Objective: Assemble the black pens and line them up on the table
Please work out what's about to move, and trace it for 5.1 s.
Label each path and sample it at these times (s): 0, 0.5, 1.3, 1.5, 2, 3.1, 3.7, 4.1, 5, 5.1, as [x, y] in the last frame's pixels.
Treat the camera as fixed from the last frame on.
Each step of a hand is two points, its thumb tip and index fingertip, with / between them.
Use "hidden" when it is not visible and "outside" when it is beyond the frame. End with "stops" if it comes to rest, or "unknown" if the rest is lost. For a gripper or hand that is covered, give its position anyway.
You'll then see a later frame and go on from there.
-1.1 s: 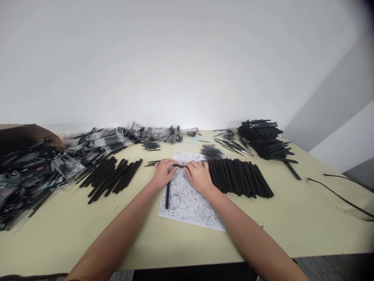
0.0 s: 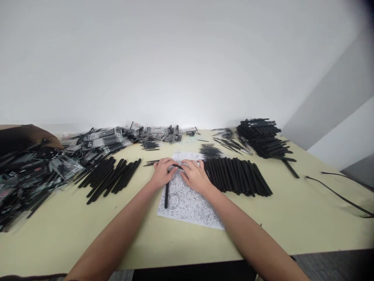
black pen: [181, 168] [179, 168] [179, 169] [179, 170] [179, 170] [178, 170] [175, 170] [174, 169] stops

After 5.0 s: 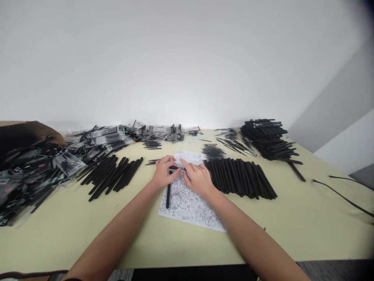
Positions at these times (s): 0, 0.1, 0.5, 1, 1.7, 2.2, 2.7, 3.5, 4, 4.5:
black pen: [175, 168] [174, 168] [174, 168] [168, 163] [168, 163] [167, 162] stops
left hand: [179, 169]/[177, 169] [179, 170]/[177, 169] [178, 170]/[176, 169] [175, 163]/[173, 164] [176, 163]/[172, 163] [175, 162]/[169, 162] [176, 162]/[171, 163] [174, 160]/[171, 162] [173, 160]/[170, 162] [173, 160]/[167, 160]
right hand: [185, 171]/[180, 161] [184, 172]/[178, 162] [185, 173]/[181, 170] [187, 167]/[187, 168] [187, 168]/[188, 170] [187, 166]/[189, 168] [188, 166]/[188, 167] [187, 165]/[187, 166] [185, 169]/[184, 168] [189, 164]/[189, 165]

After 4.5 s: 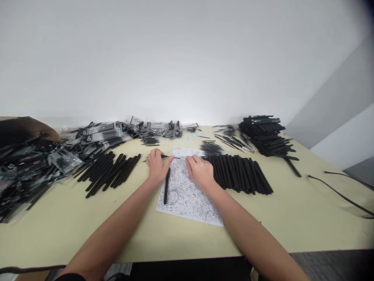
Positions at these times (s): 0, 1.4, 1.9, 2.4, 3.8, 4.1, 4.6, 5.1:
black pen: [164, 157] [160, 157] [160, 157] [168, 161] [171, 163] [170, 163] [171, 164] [170, 160]
thin pen refill: [183, 158] [229, 146] hidden hidden hidden hidden hidden hidden
thin pen refill: hidden hidden [213, 146] [182, 163] [179, 165] [180, 163] [180, 165] [181, 161]
left hand: [171, 156]/[165, 156] [160, 163]/[163, 158] [160, 162]/[164, 158] [171, 162]/[169, 163] [175, 166]/[172, 166] [175, 164]/[172, 167] [177, 165]/[173, 168] [178, 163]/[173, 163]
right hand: [187, 160]/[187, 161] [224, 150]/[227, 149] [209, 150]/[213, 147] [182, 165]/[186, 164] [184, 166]/[186, 168] [185, 165]/[186, 166] [184, 166]/[185, 167] [185, 163]/[186, 163]

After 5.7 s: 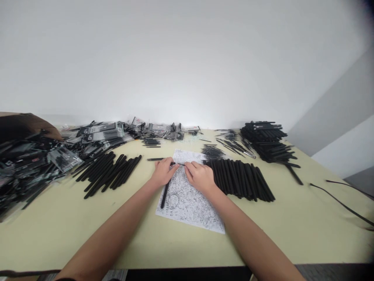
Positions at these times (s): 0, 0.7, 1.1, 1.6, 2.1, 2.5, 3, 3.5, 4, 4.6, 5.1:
black pen: [172, 163] [174, 164] [174, 164] [175, 165] [179, 166] [181, 165] stops
left hand: [178, 165]/[173, 167] [176, 166]/[176, 164] [177, 166]/[177, 165] [178, 167]/[179, 166] [182, 168]/[182, 165] [177, 164]/[178, 163] [178, 164]/[178, 167] stops

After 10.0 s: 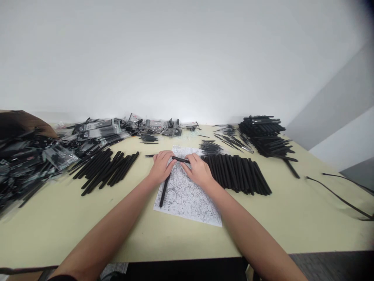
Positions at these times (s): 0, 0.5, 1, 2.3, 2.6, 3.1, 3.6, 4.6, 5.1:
black pen: [182, 160] [181, 159] [193, 156] [207, 167] stops
black pen: [164, 189] [164, 189] [164, 189] [164, 189] [164, 189] [169, 187] [181, 165] [182, 162] [181, 161]
left hand: [175, 160]/[175, 157] [173, 158]/[174, 156] [176, 162]/[176, 156] [160, 160]/[165, 155] [161, 161]/[167, 156] [164, 161]/[171, 159] [167, 163]/[174, 161] [177, 162]/[179, 161] [178, 162]/[178, 162]
right hand: [182, 163]/[185, 159] [183, 162]/[184, 160] [192, 158]/[190, 153] [215, 158]/[212, 158] [212, 158]/[210, 158] [164, 196]/[169, 190] [185, 169]/[179, 164] [182, 163]/[182, 162] [182, 164]/[181, 159]

